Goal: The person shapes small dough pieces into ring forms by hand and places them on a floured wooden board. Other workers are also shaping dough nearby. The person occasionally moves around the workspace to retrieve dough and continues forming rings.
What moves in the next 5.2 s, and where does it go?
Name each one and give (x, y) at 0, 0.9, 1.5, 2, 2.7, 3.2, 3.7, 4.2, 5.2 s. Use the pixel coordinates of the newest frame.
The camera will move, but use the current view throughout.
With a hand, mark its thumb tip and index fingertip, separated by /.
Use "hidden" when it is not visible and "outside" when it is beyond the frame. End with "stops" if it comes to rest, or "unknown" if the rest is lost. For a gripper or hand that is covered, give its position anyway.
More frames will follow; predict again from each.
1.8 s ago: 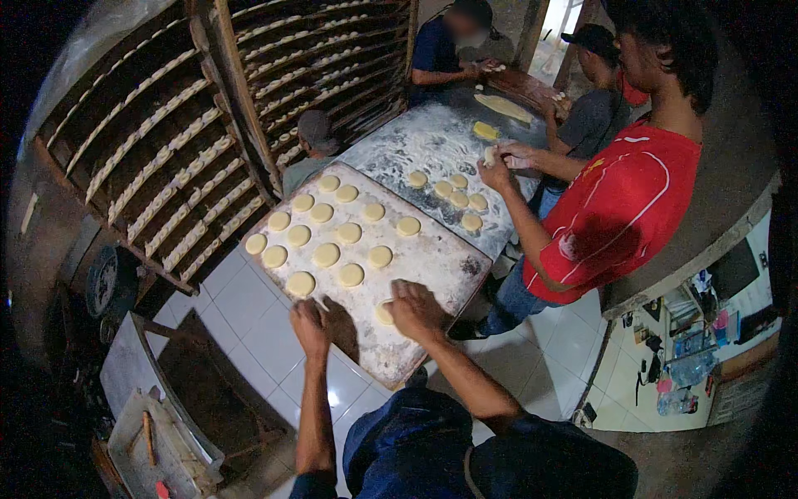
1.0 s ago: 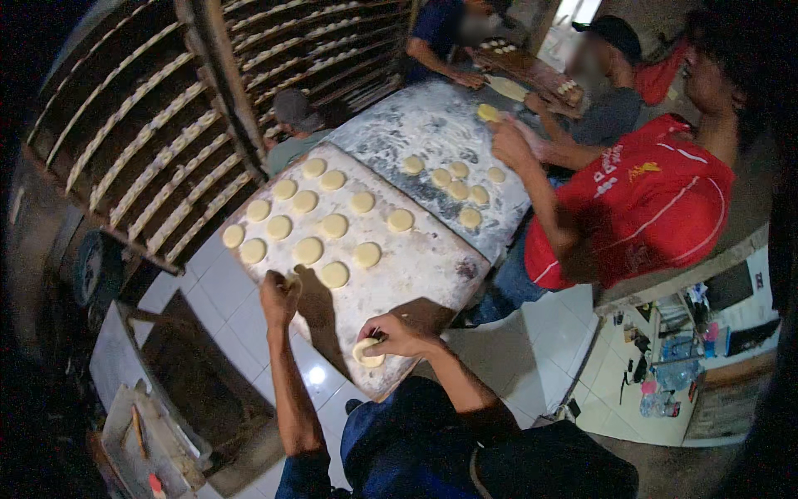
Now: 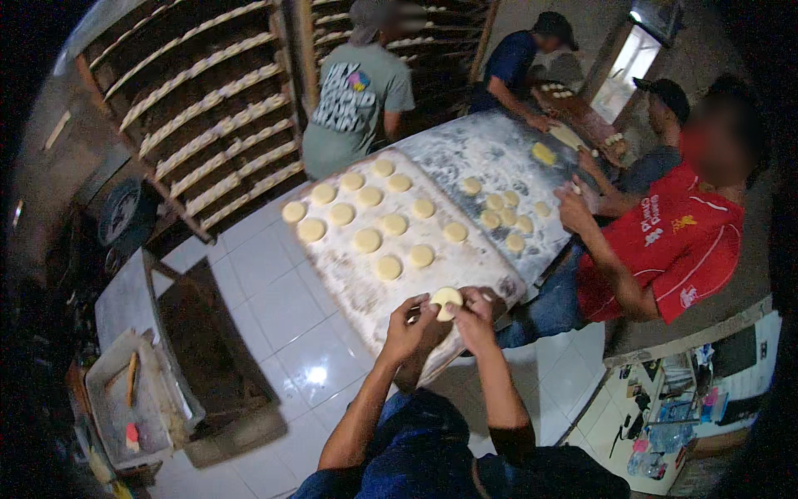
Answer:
pale dough piece: (445, 302) (359, 378) (351, 388) (361, 390) (385, 373) (392, 373) (398, 374) (406, 369) (406, 369)
left hand: (432, 307)/(430, 306) (351, 394)/(339, 367) (331, 375)/(344, 389) (332, 373)/(352, 388) (360, 350)/(381, 362) (386, 338)/(389, 350) (375, 351)/(397, 365) (374, 353)/(374, 347) (384, 358)/(379, 352)
right hand: (448, 307)/(456, 293) (373, 354)/(372, 357) (355, 369)/(357, 389) (363, 380)/(364, 388) (384, 365)/(382, 364) (390, 349)/(393, 351) (405, 364)/(395, 364) (420, 386)/(442, 356) (385, 272)/(392, 261)

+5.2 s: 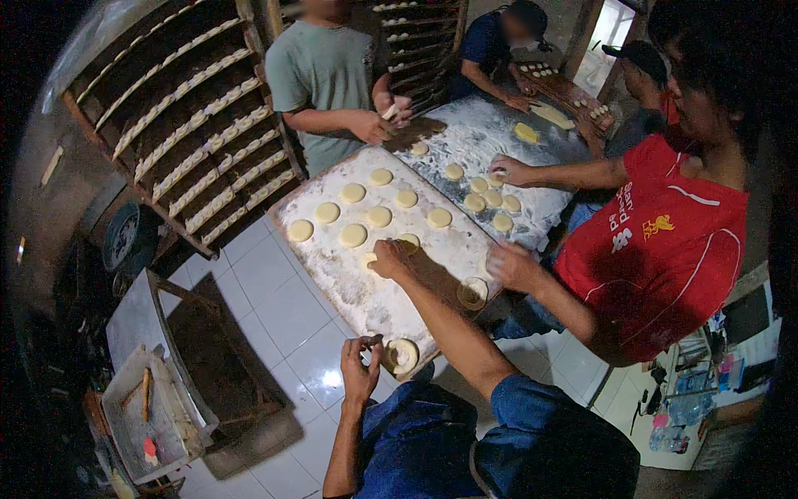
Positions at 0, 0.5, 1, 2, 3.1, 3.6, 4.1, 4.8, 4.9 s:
pale dough piece: (370, 261) (484, 237) (525, 213) (377, 340) (371, 355) (368, 356) (371, 352) (372, 317) (372, 318)
left hand: (378, 348)/(373, 343) (375, 335)/(374, 334) (383, 329)/(383, 327) (378, 343)/(377, 334) (347, 338)/(362, 345) (342, 340)/(362, 348) (350, 332)/(366, 344) (346, 305)/(347, 309) (348, 315)/(346, 311)
right hand: (375, 266)/(381, 255) (485, 239)/(492, 229) (526, 212)/(535, 208) (383, 346)/(388, 325) (372, 337)/(371, 337) (374, 354)/(383, 345) (374, 341)/(374, 345) (390, 308)/(399, 287) (430, 273)/(439, 256)

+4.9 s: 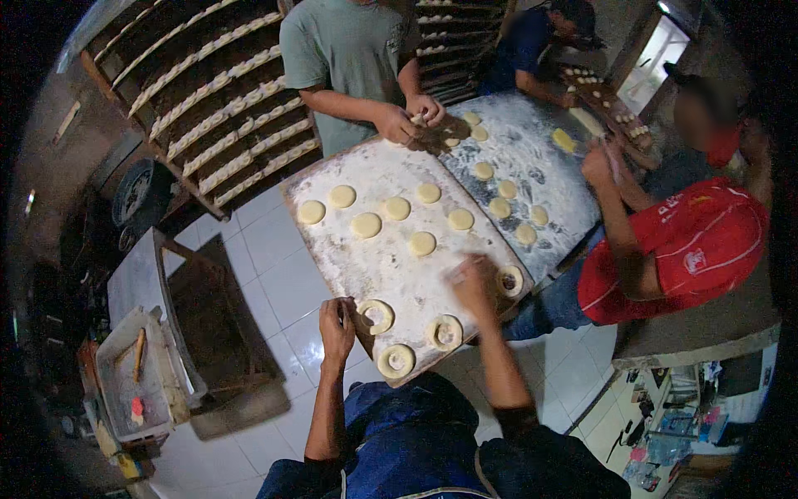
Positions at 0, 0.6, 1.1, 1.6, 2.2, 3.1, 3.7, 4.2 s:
pale dough piece: (525, 233) (524, 235) (401, 316) (350, 362) (339, 395) (359, 358) (376, 336) (364, 334)
left hand: (350, 309)/(348, 304) (374, 322)/(361, 304) (379, 332)/(378, 319) (339, 374)/(344, 364) (328, 406)/(317, 383) (329, 346)/(342, 360) (372, 329)/(378, 336) (349, 322)/(371, 326)
right hand: (444, 276)/(456, 260) (526, 242)/(537, 236) (404, 322)/(411, 307) (349, 374)/(360, 351) (328, 401)/(324, 375) (359, 352)/(359, 346) (370, 341)/(366, 339) (361, 351)/(373, 339)

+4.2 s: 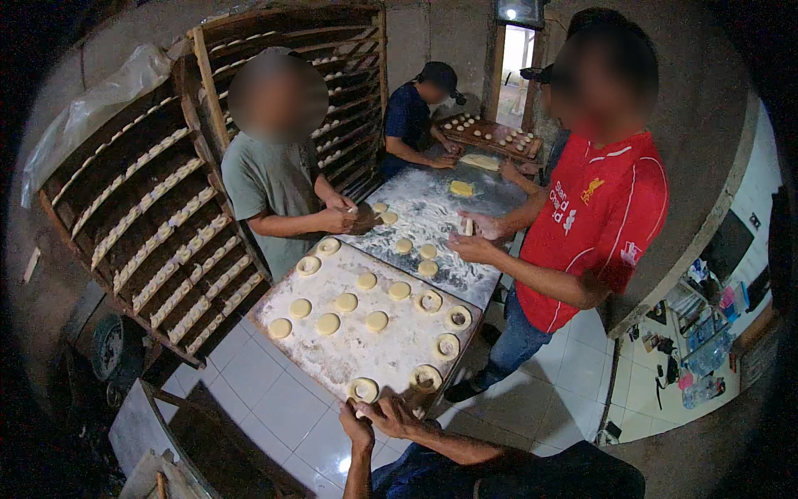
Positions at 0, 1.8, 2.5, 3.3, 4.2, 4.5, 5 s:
pale dough piece: (359, 410) (389, 361) stops
pale dough piece: (375, 321) (375, 321) (371, 326) (444, 278) (357, 434) stops
left hand: (342, 402)/(360, 400) (367, 358)/(363, 365) (382, 362)/(374, 354) (372, 390)/(369, 386) (356, 431)/(338, 416) (337, 437)/(332, 431) (335, 419)/(352, 424)
right hand: (360, 418)/(365, 406) (399, 367)/(410, 340) (366, 335)/(369, 322) (439, 283)/(447, 276) (369, 432)/(350, 412) (364, 405)/(357, 418) (354, 408)/(354, 421)

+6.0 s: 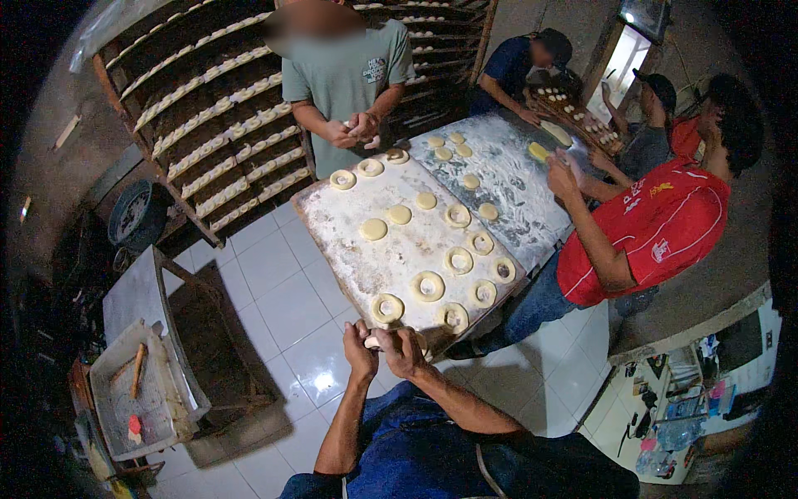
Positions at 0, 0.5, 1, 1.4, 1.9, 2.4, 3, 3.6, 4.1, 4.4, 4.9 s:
pale dough piece: (373, 342) (375, 318) (359, 280) stops
pale dough piece: (374, 230) (374, 230) (374, 230) (367, 234) (344, 293) (340, 334) (357, 341) (367, 336) (357, 341) stops
left hand: (348, 323)/(372, 333) (350, 303)/(369, 316) (336, 268)/(334, 277) (348, 276)/(344, 275) (337, 303)/(336, 297) (337, 333)/(325, 320) (334, 333)/(334, 332) (342, 320)/(358, 332) (328, 324)/(346, 334) (326, 323)/(344, 335) (338, 331)/(348, 340)
right hand: (376, 335)/(378, 339) (375, 309)/(380, 321) (370, 268)/(377, 237) (373, 235)/(373, 224) (349, 298)/(352, 286) (353, 338)/(350, 308) (372, 310)/(355, 331) (365, 319)/(367, 321) (355, 332)/(354, 334) (355, 338)/(356, 323) (352, 349)/(352, 339)

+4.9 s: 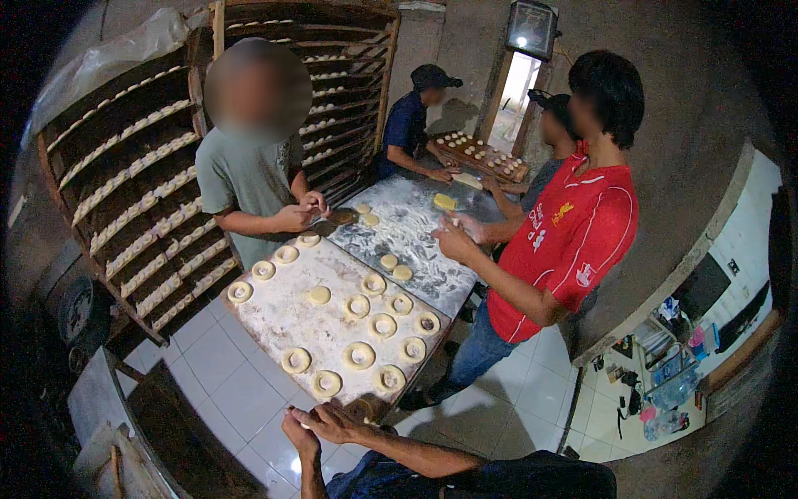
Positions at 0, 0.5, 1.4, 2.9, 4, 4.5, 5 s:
pale dough piece: (307, 419) hidden hidden (279, 329) stops
pale dough piece: (319, 294) (319, 294) (319, 294) (319, 294) (314, 368) (303, 404) (306, 410)
left hand: (288, 411)/(300, 418) (288, 403)/(304, 412) (300, 373)/(314, 382) (250, 364)/(239, 357) (315, 375)/(313, 371) (304, 404)/(283, 396) (293, 414)/(288, 406)
right hand: (307, 425)/(304, 416) (314, 418)/(306, 409) (317, 382)/(314, 374) (331, 290)/(333, 276) (322, 373)/(321, 360) (315, 409)/(302, 388) (314, 382)/(313, 400)

